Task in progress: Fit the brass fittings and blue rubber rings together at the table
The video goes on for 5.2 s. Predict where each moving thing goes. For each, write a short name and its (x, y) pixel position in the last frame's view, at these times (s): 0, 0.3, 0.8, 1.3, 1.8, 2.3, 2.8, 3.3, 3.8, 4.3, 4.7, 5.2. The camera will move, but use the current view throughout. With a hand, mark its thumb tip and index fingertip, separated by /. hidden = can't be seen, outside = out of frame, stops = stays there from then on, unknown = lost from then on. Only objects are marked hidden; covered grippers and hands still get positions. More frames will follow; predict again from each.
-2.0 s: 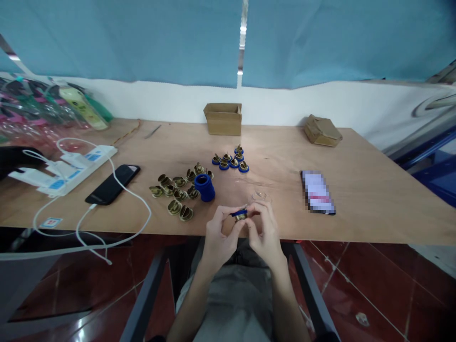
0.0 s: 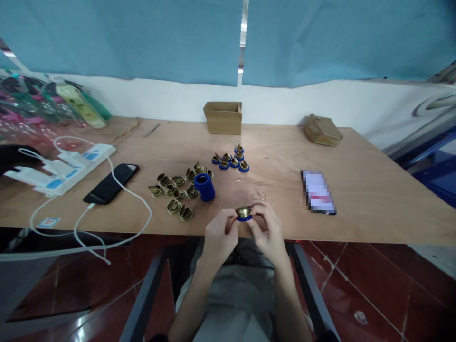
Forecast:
blue rubber ring: (244, 218) (245, 217) (248, 217) (248, 217) (219, 214) (198, 174) (210, 216) (210, 215) (201, 180) stops
left hand: (233, 218)/(238, 217) (236, 219)/(237, 217) (246, 222)/(240, 221) (244, 220)/(240, 219) (216, 213)/(216, 208) (191, 175)/(193, 170) (184, 179)/(186, 175) (215, 218)/(206, 211) (206, 186)/(189, 175) (206, 181)/(191, 171) (206, 188)/(191, 179) (238, 218)/(237, 205)
right hand: (249, 217)/(248, 217) (248, 217)/(249, 215) (250, 218)/(255, 214) (263, 209)/(253, 202) (253, 208)/(250, 201) (252, 207)/(246, 203) (254, 207)/(246, 204) (253, 206)/(245, 205) (254, 207)/(246, 204) (253, 208)/(245, 204) (254, 207)/(247, 203) (253, 215)/(241, 208)

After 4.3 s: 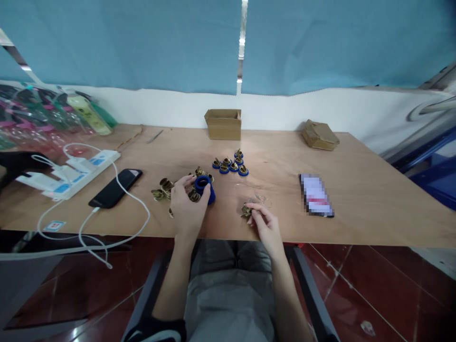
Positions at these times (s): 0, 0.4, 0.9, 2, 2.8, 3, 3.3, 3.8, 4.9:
brass fitting: (247, 212) (247, 210) (237, 217) (191, 213) stops
blue rubber ring: (243, 173) (243, 173) (243, 173) (243, 175) (240, 222) (239, 224) stops
brass fitting: (243, 169) (243, 169) (243, 169) (243, 170) (242, 227) (239, 229) (237, 233) stops
left hand: (207, 184)/(192, 175) (207, 191)/(193, 182) (238, 220)/(236, 208) (199, 216)/(189, 210) (237, 224)/(245, 218) (235, 226)/(243, 219) (234, 233)/(242, 222) (236, 236)/(243, 224) (244, 233)/(247, 223)
right hand: (252, 210)/(245, 207) (253, 210)/(246, 206) (252, 218)/(240, 210) (245, 169)/(246, 175) (246, 228)/(246, 219) (246, 230)/(246, 221) (246, 234)/(245, 226) (247, 238)/(247, 228) (246, 231)/(247, 229)

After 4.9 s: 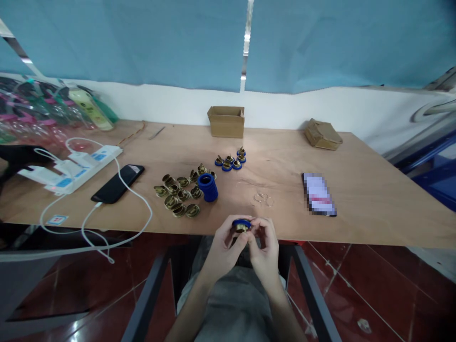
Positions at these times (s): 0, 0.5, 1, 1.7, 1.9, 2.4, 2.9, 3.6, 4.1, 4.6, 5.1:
blue rubber ring: (242, 223) (247, 222) (242, 221) (235, 222) (238, 226) (218, 217) (201, 182) (205, 176) stops
brass fitting: (241, 228) (245, 228) (242, 225) (239, 218) (244, 221) (247, 216) (247, 218) (246, 218) (243, 223) (243, 227) (242, 227)
left hand: (247, 230)/(250, 220) (250, 238)/(247, 215) (246, 231)/(242, 218) (235, 222)/(235, 213) (236, 222)/(236, 220) (214, 215)/(211, 213) (192, 179)/(192, 181) (199, 171)/(198, 172) (243, 226)/(245, 221) (238, 224)/(243, 220) (241, 228)/(244, 222)
right hand: (249, 228)/(250, 226) (251, 226)/(254, 229) (249, 225)/(249, 229) (251, 222)/(247, 217) (248, 224)/(244, 222) (252, 221)/(253, 223) (250, 221)/(252, 226) (249, 223)/(252, 228) (243, 230)/(247, 233) (244, 232)/(246, 238) (244, 233)/(254, 245)

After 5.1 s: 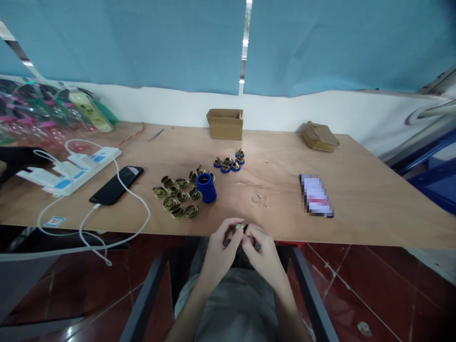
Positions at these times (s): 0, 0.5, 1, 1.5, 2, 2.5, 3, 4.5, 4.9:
brass fitting: (241, 228) (243, 230) (209, 215) (195, 214) (191, 205) stops
blue rubber ring: (235, 168) (235, 168) (235, 168) (235, 168) (235, 168) (235, 168) (235, 174) (238, 213) (239, 212)
brass fitting: (235, 164) (235, 164) (235, 164) (235, 164) (235, 164) (235, 164) (236, 169) (241, 220) (241, 219)
left hand: (240, 229)/(243, 223) (238, 226)/(241, 221) (213, 218)/(210, 210) (199, 215)/(198, 209) (189, 211)/(191, 204) (215, 218)/(220, 217) (235, 210)/(235, 208) (246, 229)/(240, 211) (246, 228)/(240, 210)
right hand: (243, 234)/(252, 246) (246, 232)/(250, 248) (253, 224)/(253, 237) (242, 215)/(243, 223) (258, 199)/(255, 198) (239, 173)/(245, 176) (237, 167)/(238, 173) (248, 218)/(247, 211) (249, 218)/(248, 211)

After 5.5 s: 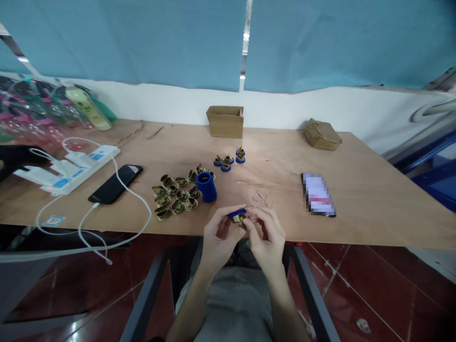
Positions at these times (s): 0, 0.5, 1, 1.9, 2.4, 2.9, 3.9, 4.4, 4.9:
blue rubber ring: (237, 213) (240, 220) (238, 222) (235, 224) (199, 179) (203, 174) stops
brass fitting: (239, 219) (241, 228) (240, 224) (247, 214) (253, 211) (252, 210) (246, 210) (237, 222) (237, 223)
left hand: (245, 226)/(240, 210) (247, 240)/(245, 215) (249, 236)/(242, 213) (232, 219)/(232, 218) (195, 175)/(192, 172) (203, 169)/(200, 170) (225, 206)/(225, 205) (237, 217)/(240, 218) (237, 223)/(237, 218)
right hand: (249, 218)/(246, 212) (251, 223)/(252, 223) (250, 224)/(246, 225) (255, 211)/(255, 220) (259, 208)/(261, 216) (258, 208)/(260, 216) (246, 214)/(255, 220) (234, 228)/(243, 234) (235, 227)/(244, 238)

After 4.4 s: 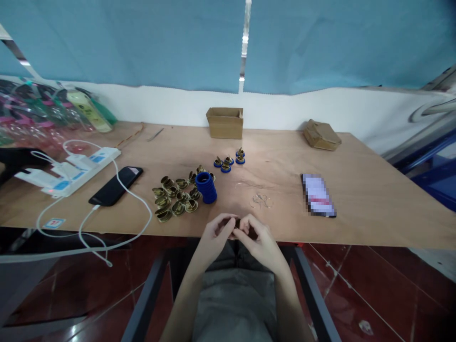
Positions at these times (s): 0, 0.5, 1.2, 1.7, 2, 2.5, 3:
brass fitting: (237, 223) (237, 224) (214, 222) (190, 220) stops
left hand: (237, 218)/(240, 219) (237, 225)/(237, 220) (222, 223)/(220, 217) (194, 221)/(195, 214) (193, 215)/(191, 205) (209, 180)/(201, 167) (209, 179)/(203, 169)
right hand: (234, 229)/(244, 235) (236, 228)/(244, 239) (260, 206)/(260, 211) (263, 204)/(259, 202) (264, 204)/(259, 203) stops

